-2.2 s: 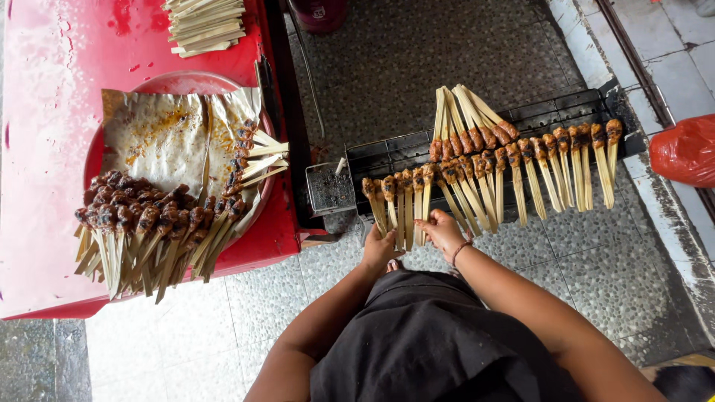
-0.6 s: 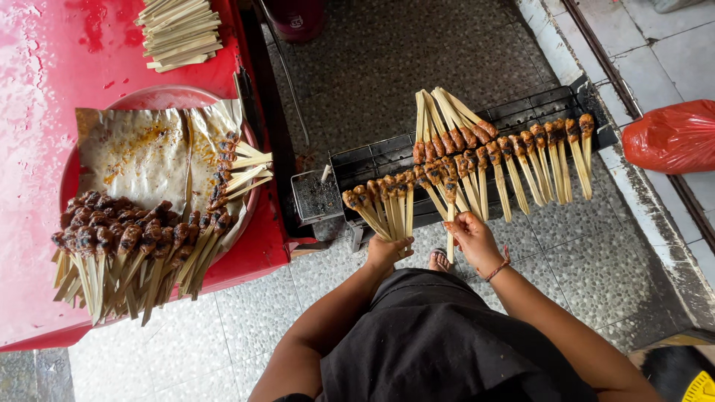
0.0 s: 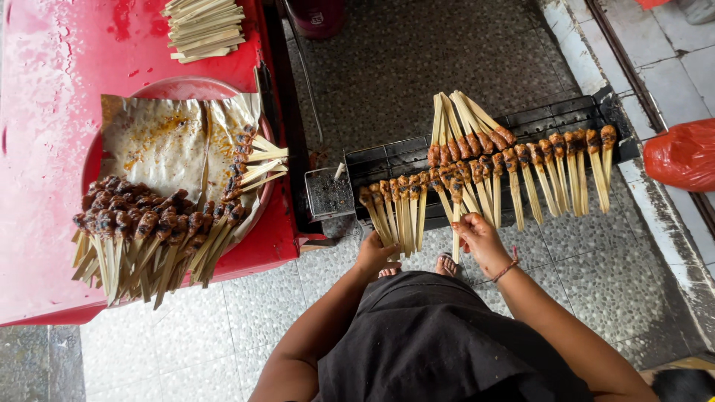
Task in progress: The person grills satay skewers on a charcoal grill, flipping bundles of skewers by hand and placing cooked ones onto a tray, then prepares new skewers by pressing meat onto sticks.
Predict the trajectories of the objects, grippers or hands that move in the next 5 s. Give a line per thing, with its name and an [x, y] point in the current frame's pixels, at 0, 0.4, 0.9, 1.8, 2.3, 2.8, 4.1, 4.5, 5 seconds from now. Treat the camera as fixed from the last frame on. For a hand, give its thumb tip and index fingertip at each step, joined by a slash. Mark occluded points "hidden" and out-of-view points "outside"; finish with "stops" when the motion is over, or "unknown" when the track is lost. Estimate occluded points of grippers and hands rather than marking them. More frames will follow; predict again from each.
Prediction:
single grilled satay skewer: [456, 217] [466, 221] [515, 231] outside outside [681, 17] [615, 97] [601, 91] [601, 91]
fanned bunch of lightly cooked satay skewers: [464, 127] [464, 127] [464, 127] [464, 127] [464, 127] [464, 127] [464, 127] [464, 127] [479, 132]
small bunch of grilled satay skewers: [379, 212] [375, 212] [401, 211] stops
left hand: [402, 247]/[392, 238] [390, 236]/[391, 238] [447, 277]/[448, 274] outside outside [686, 36]/[671, 39] [577, 82]/[575, 90] [558, 46]/[555, 49] [489, 93]/[450, 110]
right hand: [452, 228]/[458, 231] [461, 233]/[468, 235] [507, 245]/[513, 249] outside unknown

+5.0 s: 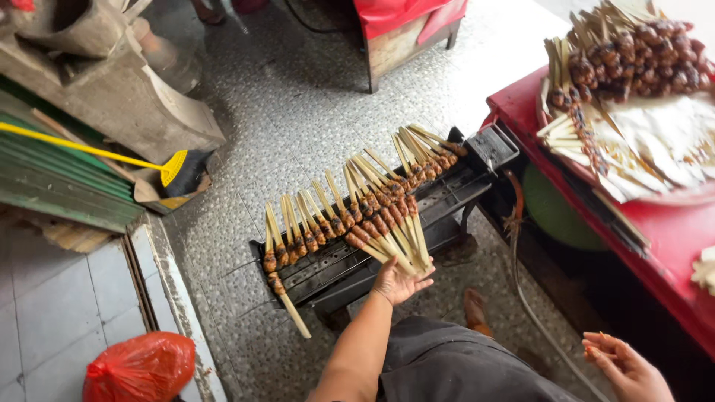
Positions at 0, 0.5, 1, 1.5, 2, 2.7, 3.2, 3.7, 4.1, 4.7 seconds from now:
fanned bunch of lightly cooked satay skewers: [393, 237] [393, 235] [369, 256] [319, 269] [324, 274] [328, 275] [333, 261] [333, 261] [333, 261] hidden
left hand: [399, 260]/[427, 255] [425, 256]/[427, 241] [408, 279]/[406, 281] [338, 308]/[307, 304] [360, 301]/[312, 309] [342, 298]/[354, 293] [394, 315]/[402, 307] outside/[611, 373] outside outside
right hand: [594, 362]/[590, 342] [606, 226]/[589, 218] [581, 197]/[564, 193] [567, 200]/[550, 197] [538, 218]/[524, 212] [509, 282]/[500, 267] [585, 355]/[573, 338] outside outside outside

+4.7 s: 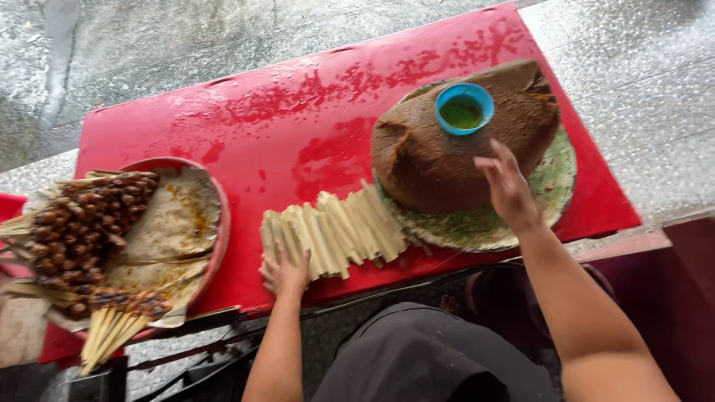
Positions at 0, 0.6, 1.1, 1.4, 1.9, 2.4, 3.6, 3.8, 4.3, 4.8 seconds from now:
flat bamboo stick: hidden hidden hidden hidden hidden [350, 208] [494, 218] [504, 205] [492, 222] [504, 219]
left hand: [307, 253]/[274, 245] [338, 273]/[315, 265] [354, 265]/[349, 254] [367, 250]/[364, 244] [359, 234]/[342, 233] [365, 231]/[361, 225] [485, 261]/[486, 273] [444, 282]/[441, 300] [473, 227]/[499, 239] [492, 241]/[503, 234]
right hand: [492, 171]/[486, 159] [477, 140]/[465, 134] [479, 204]/[478, 188] [487, 236]/[488, 232] [491, 239]/[491, 238] [512, 202]/[501, 207] [528, 148]/[514, 167] [549, 129]/[533, 147] [509, 158]/[497, 173] [592, 149]/[515, 149]

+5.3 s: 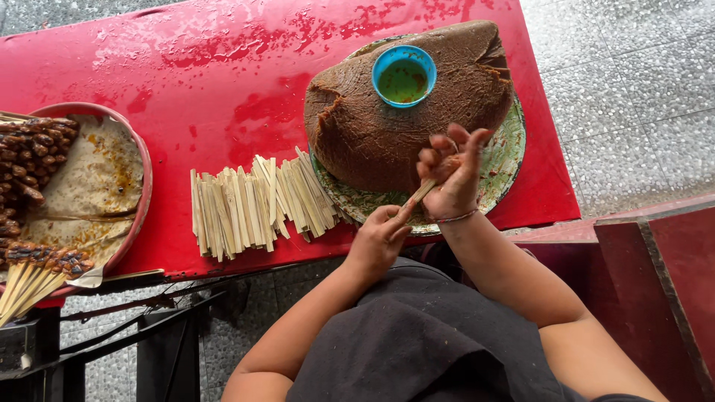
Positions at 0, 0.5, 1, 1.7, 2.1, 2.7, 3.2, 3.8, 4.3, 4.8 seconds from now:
flat bamboo stick: [420, 194] [417, 196] [418, 200] [390, 204] [349, 203] [395, 220] [417, 212] [416, 200] stops
left hand: [403, 232]/[413, 206] [402, 235]/[404, 206] [407, 237]/[415, 211] [361, 236]/[378, 220] [341, 235]/[343, 221] [386, 248]/[394, 241] [417, 225]/[421, 237] [407, 236]/[412, 207] [411, 237]/[420, 215] [407, 237]/[415, 212]
right hand: [493, 140]/[451, 143] [500, 141]/[435, 130] [488, 137]/[451, 143] [407, 193]/[410, 191] [432, 217]/[435, 219] [431, 195]/[422, 183] [450, 145]/[421, 155] [506, 143]/[432, 132] [473, 135]/[444, 167] [484, 139]/[443, 163]

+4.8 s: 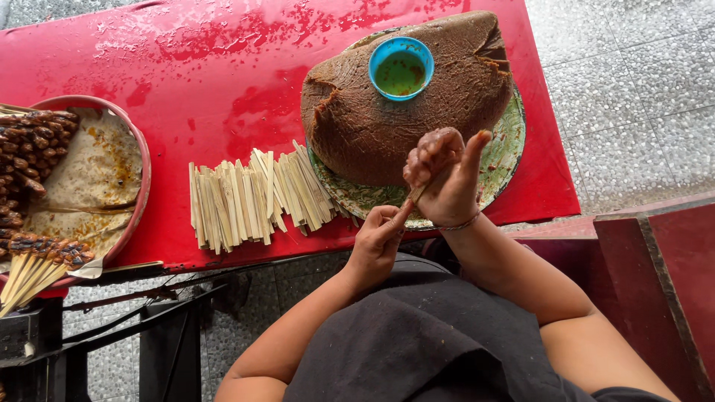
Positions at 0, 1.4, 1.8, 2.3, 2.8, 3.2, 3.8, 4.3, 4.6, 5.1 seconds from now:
flat bamboo stick: [416, 195] [360, 224] stops
flat bamboo stick: hidden hidden [286, 182] [407, 219] [415, 210] [427, 196] [339, 214] [346, 220] stops
left hand: [402, 233]/[411, 208] [264, 193]/[267, 191] [294, 197]/[298, 188] [418, 221]/[419, 229] [408, 227]/[417, 217] [414, 231]/[421, 208] [330, 241]/[338, 225] [313, 224]/[312, 214] [282, 212]/[280, 205] [310, 201]/[297, 199]
right hand: [480, 135]/[438, 158] [424, 218]/[424, 214] [427, 187]/[427, 182] [421, 147]/[420, 179] [492, 146]/[429, 140] [482, 140]/[454, 157] [446, 217]/[446, 213] [426, 170]/[423, 157] [441, 205]/[436, 204] [448, 215]/[446, 212]

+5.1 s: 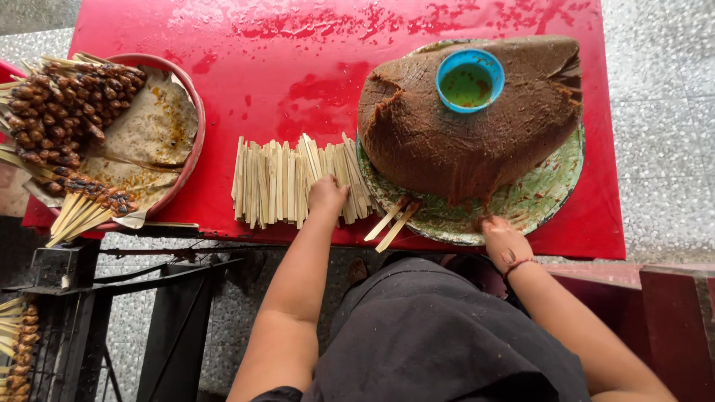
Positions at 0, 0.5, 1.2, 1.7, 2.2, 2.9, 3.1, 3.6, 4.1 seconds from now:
flat bamboo stick: [323, 174] [330, 199] [455, 239] [475, 211] [475, 222] [406, 236] stops
flat bamboo stick: hidden hidden hidden hidden hidden hidden hidden [310, 171] [304, 187]
left hand: [351, 196]/[338, 193] [321, 183]/[329, 182] [465, 250]/[462, 250] [453, 245]/[465, 217] [456, 251]/[476, 232] [353, 226]/[354, 226] [327, 193]/[324, 192] [334, 195]/[324, 193] [301, 187]/[307, 183]
right hand: [486, 237]/[484, 233] [500, 210]/[487, 212] [499, 170]/[483, 189] [579, 179]/[502, 159] [553, 173]/[515, 193] [494, 238]/[493, 233] [472, 216]/[463, 217] [489, 240]/[490, 239] [496, 209]/[482, 211]

